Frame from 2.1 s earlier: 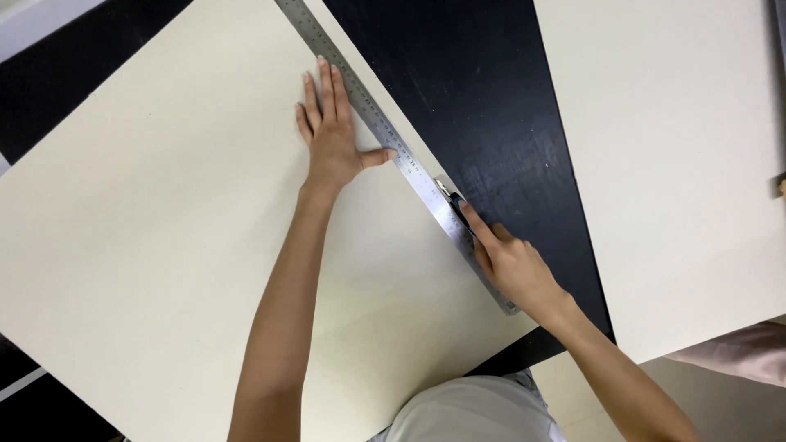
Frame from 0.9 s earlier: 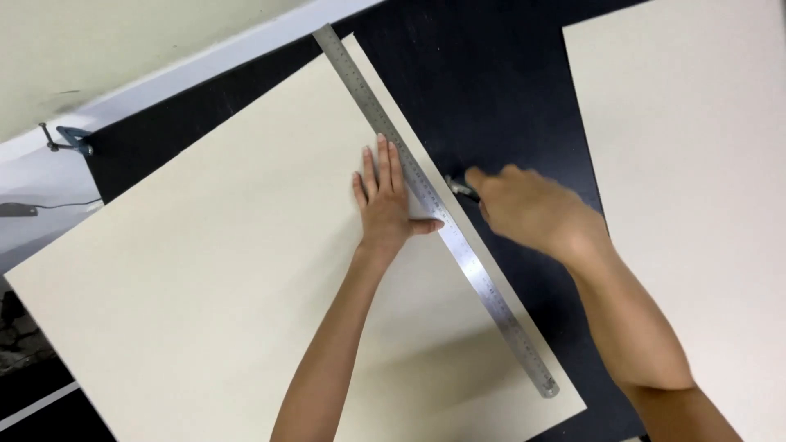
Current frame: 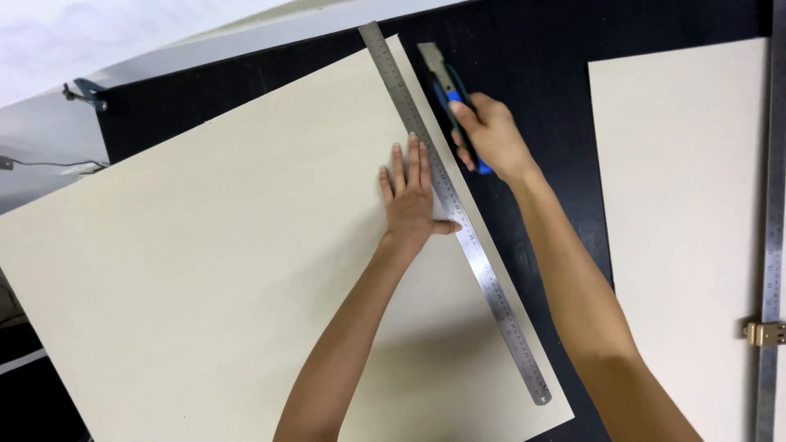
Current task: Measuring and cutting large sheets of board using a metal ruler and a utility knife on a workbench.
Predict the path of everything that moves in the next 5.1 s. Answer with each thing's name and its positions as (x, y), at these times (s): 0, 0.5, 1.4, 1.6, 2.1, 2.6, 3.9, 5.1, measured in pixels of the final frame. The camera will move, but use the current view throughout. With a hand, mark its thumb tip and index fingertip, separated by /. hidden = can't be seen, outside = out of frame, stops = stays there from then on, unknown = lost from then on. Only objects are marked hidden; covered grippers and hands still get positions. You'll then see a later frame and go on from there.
blue utility knife: (454, 107) (419, 90) (493, 252) (523, 300) (446, 112) (462, 161) (472, 174) (468, 207)
shorter steel ruler: (456, 215) (457, 215) (458, 212) (457, 212) (457, 222) (465, 233) (465, 230) (450, 205)
right hand: (452, 103)/(458, 121) (431, 109)/(417, 74) (521, 295)/(497, 259) (547, 341)/(531, 312) (448, 123)/(445, 120) (468, 170)/(453, 169) (478, 184)/(466, 176) (483, 235)/(459, 198)

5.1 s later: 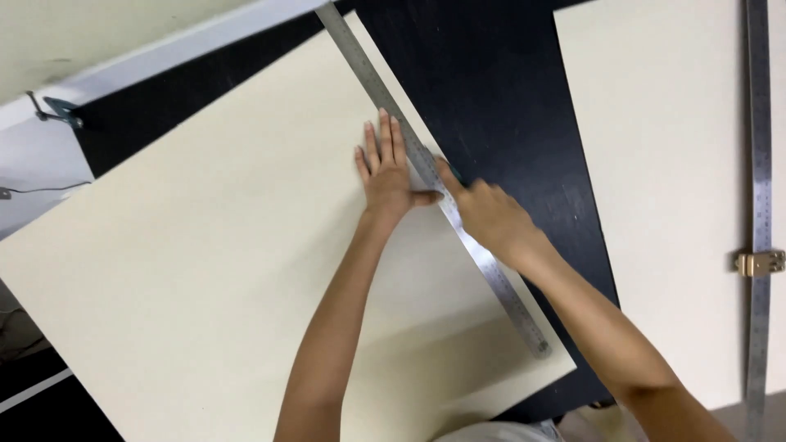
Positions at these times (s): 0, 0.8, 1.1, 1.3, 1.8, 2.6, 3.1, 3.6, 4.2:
blue utility knife: (450, 180) (582, 301) (591, 341) (598, 350) (601, 361) (602, 355) (541, 211) (535, 246) (556, 247)
shorter steel ruler: (435, 182) (475, 221) (497, 260) (507, 278) (522, 275) (519, 257) (526, 271) (514, 267) (514, 269)
left hand: (438, 203)/(393, 120) (484, 254)/(446, 176) (508, 293)/(468, 219) (519, 307)/(478, 236) (533, 303)/(493, 232) (535, 290)/(497, 220) (533, 298)/(495, 221) (522, 298)/(488, 222) (525, 297)/(487, 224)
right hand: (467, 206)/(440, 173) (598, 334)/(590, 296) (611, 379)/(596, 346) (616, 387)/(600, 349) (619, 396)/(593, 356) (636, 393)/(593, 344) (555, 248)/(546, 212) (547, 282)/(525, 243) (571, 277)/(558, 239)

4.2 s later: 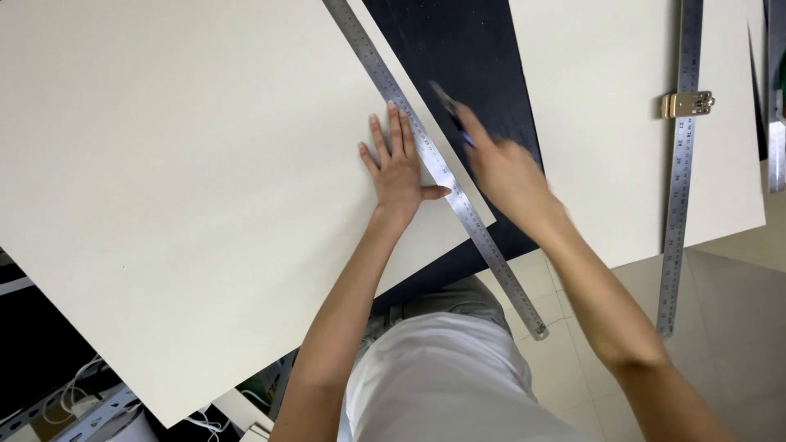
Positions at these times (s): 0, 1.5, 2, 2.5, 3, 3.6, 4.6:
blue utility knife: (457, 119) (406, 100) (521, 260) (382, 65) (415, 133) (446, 85) (584, 123)
shorter steel ruler: (434, 166) (435, 167) (432, 166) (437, 172) (436, 171) (401, 175) (407, 224)
squarish cream board: (221, 150) (221, 150) (221, 150) (221, 150) (221, 150) (221, 150) (246, 161)
thin cream board strip: hidden hidden hidden hidden hidden (387, 80) (445, 8)
left hand: (446, 197)/(403, 115) (442, 198)/(398, 117) (444, 192)/(397, 115) (441, 196)/(396, 116) (440, 200)/(396, 120) (419, 221)/(368, 155) (117, 369)/(143, 387)
right hand: (473, 153)/(459, 110) (437, 132)/(404, 93) (528, 264)/(509, 234) (396, 92)/(383, 49) (438, 162)/(413, 132) (438, 133)/(459, 113) (529, 167)/(568, 152)

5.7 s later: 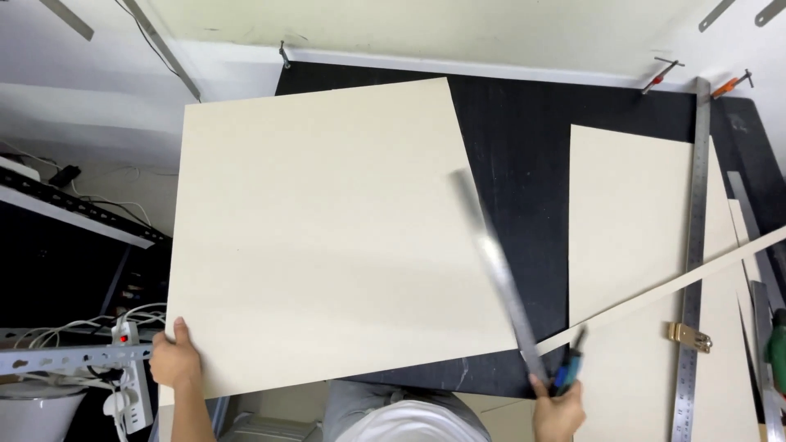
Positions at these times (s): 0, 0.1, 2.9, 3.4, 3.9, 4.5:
blue utility knife: (569, 367) (592, 379) outside outside (608, 347) outside
shorter steel ruler: (504, 282) (557, 289) hidden hidden (663, 317) (663, 317)
squarish cream board: (329, 233) (326, 233) outside hidden hidden hidden
narrow rectangular cream board: (657, 289) (657, 289) (657, 289) (657, 289) (657, 289) (672, 306)
left hand: (175, 317)/(173, 341) (174, 318)/(173, 341) outside unknown
right hand: (533, 376)/(560, 387) (555, 376)/(576, 389) outside outside (583, 349)/(605, 366) outside

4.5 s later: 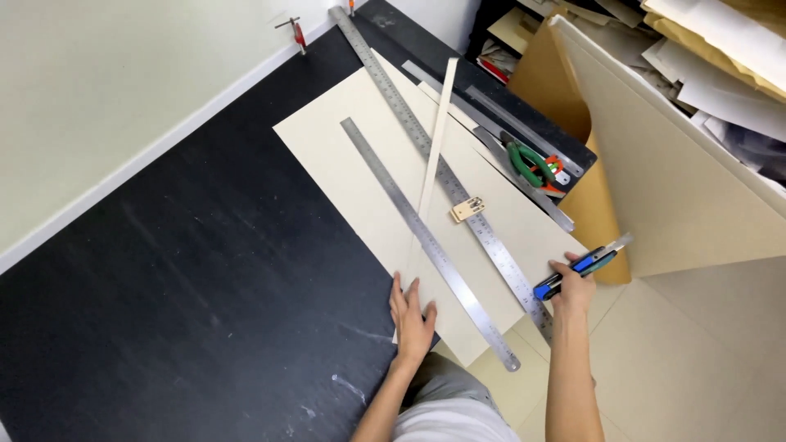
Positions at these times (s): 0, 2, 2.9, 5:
blue utility knife: (583, 266) (759, 387) (656, 328) hidden
narrow rectangular cream board: (424, 209) (583, 193) (410, 165) (410, 165)
left hand: (430, 304)/(417, 279) (413, 244)/(412, 224) (369, 324)/(366, 307) unknown
right hand: (548, 261)/(565, 257) (766, 351)/(785, 359) (624, 311)/(632, 306) unknown

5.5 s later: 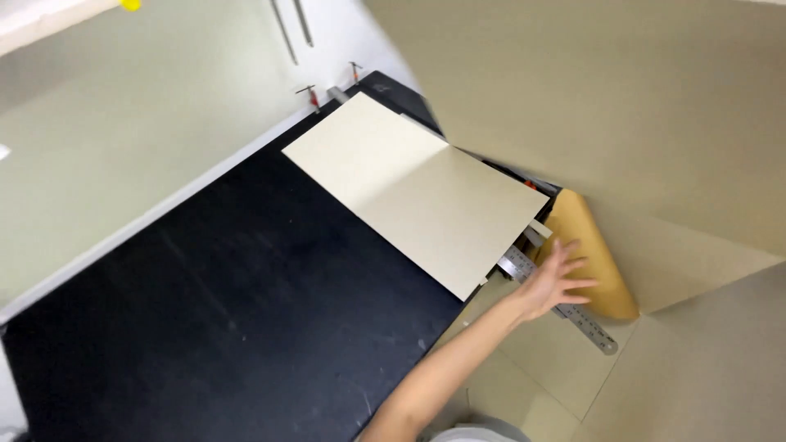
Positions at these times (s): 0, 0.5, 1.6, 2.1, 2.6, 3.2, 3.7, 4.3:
blue utility knife: hidden (721, 280) (600, 339) hidden hidden (521, 260) (531, 254) (606, 258)
long steel ruler with brass stop: (540, 289) (540, 289) (540, 289) (540, 289) (540, 289) (540, 289) (510, 260) (550, 251)
large rectangular cream board: hidden (496, 180) (433, 328) (427, 320) (324, 366) (271, 304) (281, 262) (281, 262)
left hand: (557, 237)/(576, 237) (524, 141)/(553, 126) outside outside outside outside (400, 314)/(391, 297) (446, 263)/(473, 221)

